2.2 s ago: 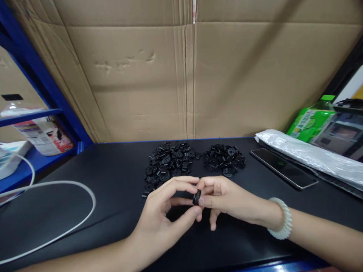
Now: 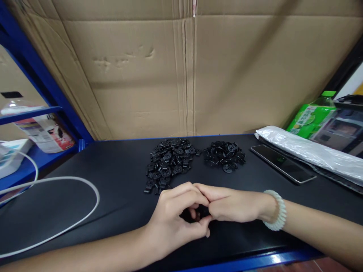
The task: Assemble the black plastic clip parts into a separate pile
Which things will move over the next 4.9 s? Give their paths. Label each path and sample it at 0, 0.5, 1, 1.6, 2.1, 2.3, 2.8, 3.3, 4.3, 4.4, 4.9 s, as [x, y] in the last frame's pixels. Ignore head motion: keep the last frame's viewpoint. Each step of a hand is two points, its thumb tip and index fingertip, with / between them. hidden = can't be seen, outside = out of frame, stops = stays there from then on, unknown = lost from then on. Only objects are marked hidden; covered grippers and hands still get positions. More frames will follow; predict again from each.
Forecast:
black plastic clip: [203, 211] [213, 197] hidden hidden hidden hidden hidden hidden hidden hidden hidden
black plastic clip: hidden hidden hidden hidden hidden [199, 201] [201, 206] [201, 210] hidden hidden hidden
left hand: [203, 214]/[210, 212] [196, 204]/[204, 210] [201, 220]/[215, 210] [202, 244]/[206, 210] [197, 208]/[209, 204] [203, 212]/[208, 199] [208, 214]/[210, 203] [209, 213]/[213, 211] [201, 221]/[214, 214] [200, 224]/[209, 208] [203, 243]/[215, 224]
right hand: [212, 219]/[199, 209] [223, 209]/[191, 188] [229, 161]/[212, 145] [213, 185]/[199, 182] [213, 180]/[203, 181] [208, 190]/[196, 186] [207, 218]/[187, 203] [208, 214]/[193, 206] [222, 159]/[214, 152] [216, 164]/[214, 170] [209, 175]/[215, 187]

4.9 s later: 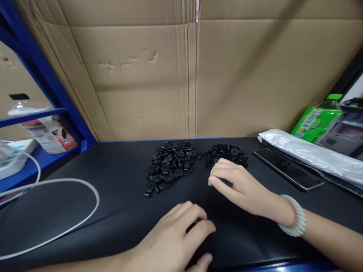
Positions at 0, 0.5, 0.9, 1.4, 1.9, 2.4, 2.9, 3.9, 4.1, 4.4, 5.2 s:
black plastic clip: [196, 199] [198, 211] [200, 206] [204, 210] [204, 221] [204, 221] [203, 218] [202, 215] [202, 217] [206, 196] hidden
left hand: [204, 252]/[217, 232] [200, 215]/[206, 207] [200, 211]/[207, 202] [208, 216]/[215, 209] [209, 226]/[213, 223] [210, 224]/[212, 218] [208, 224]/[212, 219] [198, 202]/[204, 210] [198, 204]/[203, 215] [192, 204]/[201, 217] [200, 227]/[218, 229]
right hand: [211, 179]/[217, 193] [209, 182]/[210, 192] [207, 210]/[196, 203] [212, 222]/[194, 203] [215, 228]/[202, 214] [215, 228]/[195, 210] [214, 228]/[195, 208] [199, 220]/[191, 213] [201, 220]/[191, 210] [207, 198]/[192, 189] [233, 142]/[224, 144]

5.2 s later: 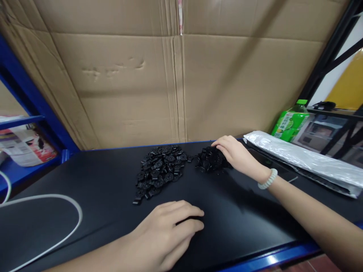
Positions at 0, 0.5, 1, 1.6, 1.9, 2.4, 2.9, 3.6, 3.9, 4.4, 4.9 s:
black plastic clip: hidden hidden [184, 184] [181, 194] [190, 212] [191, 217] [193, 212] [192, 202] [190, 203] [189, 209] [189, 196]
left hand: [189, 231]/[206, 231] [188, 236]/[205, 235] [189, 235]/[205, 234] [180, 200]/[179, 191] [195, 219]/[198, 208] [196, 217]/[203, 216] [191, 213]/[199, 207] [188, 207]/[194, 198] [188, 208]/[197, 199] [187, 210]/[194, 208] [179, 190]/[184, 183]
right hand: [219, 146]/[211, 148] [199, 188]/[181, 185] [190, 187]/[187, 185] [184, 203]/[186, 195] [195, 221]/[173, 198] [201, 230]/[177, 209] [195, 218]/[175, 197] [189, 205]/[181, 185] [193, 213]/[178, 190] [195, 218]/[171, 198] [197, 211]/[177, 182]

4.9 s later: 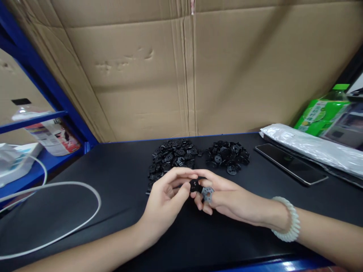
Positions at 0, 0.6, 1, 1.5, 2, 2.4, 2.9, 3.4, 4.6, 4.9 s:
black plastic clip: hidden hidden hidden [206, 180] [199, 185] [198, 189] [204, 198] [202, 206] [209, 196] [217, 187]
left hand: [191, 184]/[196, 177] [194, 199]/[206, 202] [210, 224]/[214, 209] [202, 211]/[207, 219] [200, 191]/[189, 183] [198, 196]/[197, 187] [206, 203]/[211, 192] [207, 210]/[216, 205] [195, 205]/[198, 227] [196, 202]/[207, 220]
right hand: [210, 206]/[188, 176] [232, 154]/[220, 144] [219, 182]/[196, 172] [208, 184]/[212, 183] [202, 190]/[209, 192] [200, 203]/[199, 187] [208, 210]/[195, 195] [206, 213]/[193, 201] [222, 205]/[197, 194] [222, 185]/[208, 186]

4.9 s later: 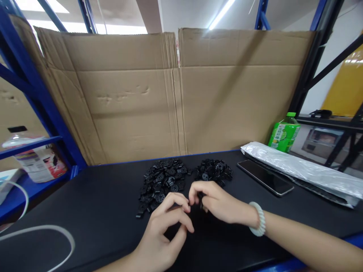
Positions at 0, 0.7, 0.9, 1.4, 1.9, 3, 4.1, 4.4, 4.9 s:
black plastic clip: hidden hidden hidden hidden hidden [184, 182] [196, 214] [196, 219] [197, 223]
left hand: [183, 221]/[192, 236] [219, 181]/[206, 164] [223, 176]/[205, 160] [223, 180]/[207, 161] outside/[243, 261] [211, 271]/[225, 256] [195, 219]/[203, 205] [200, 225]/[205, 213] [205, 231]/[206, 217]
right hand: [207, 202]/[195, 204] [216, 152]/[214, 150] [217, 156]/[215, 152] [213, 157]/[210, 154] [206, 178]/[196, 174] [186, 186]/[188, 187] [198, 226]/[191, 203] [201, 226]/[194, 203] [205, 231]/[187, 209]

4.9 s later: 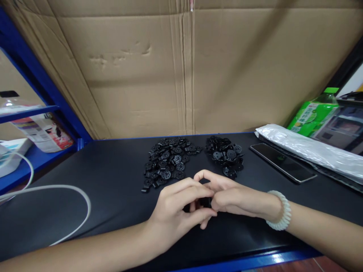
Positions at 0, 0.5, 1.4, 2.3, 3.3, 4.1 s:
black plastic clip: [206, 202] [207, 204] [208, 200] [201, 180] hidden hidden
left hand: [215, 212]/[217, 198] [217, 210]/[220, 203] [211, 207]/[214, 208] [188, 176]/[191, 180] [208, 216]/[217, 199] [209, 198]/[212, 189]
right hand: [215, 212]/[196, 188] [218, 216]/[195, 189] [216, 214]/[196, 184] [210, 192]/[201, 177] [220, 162]/[210, 163] [210, 198]/[198, 189]

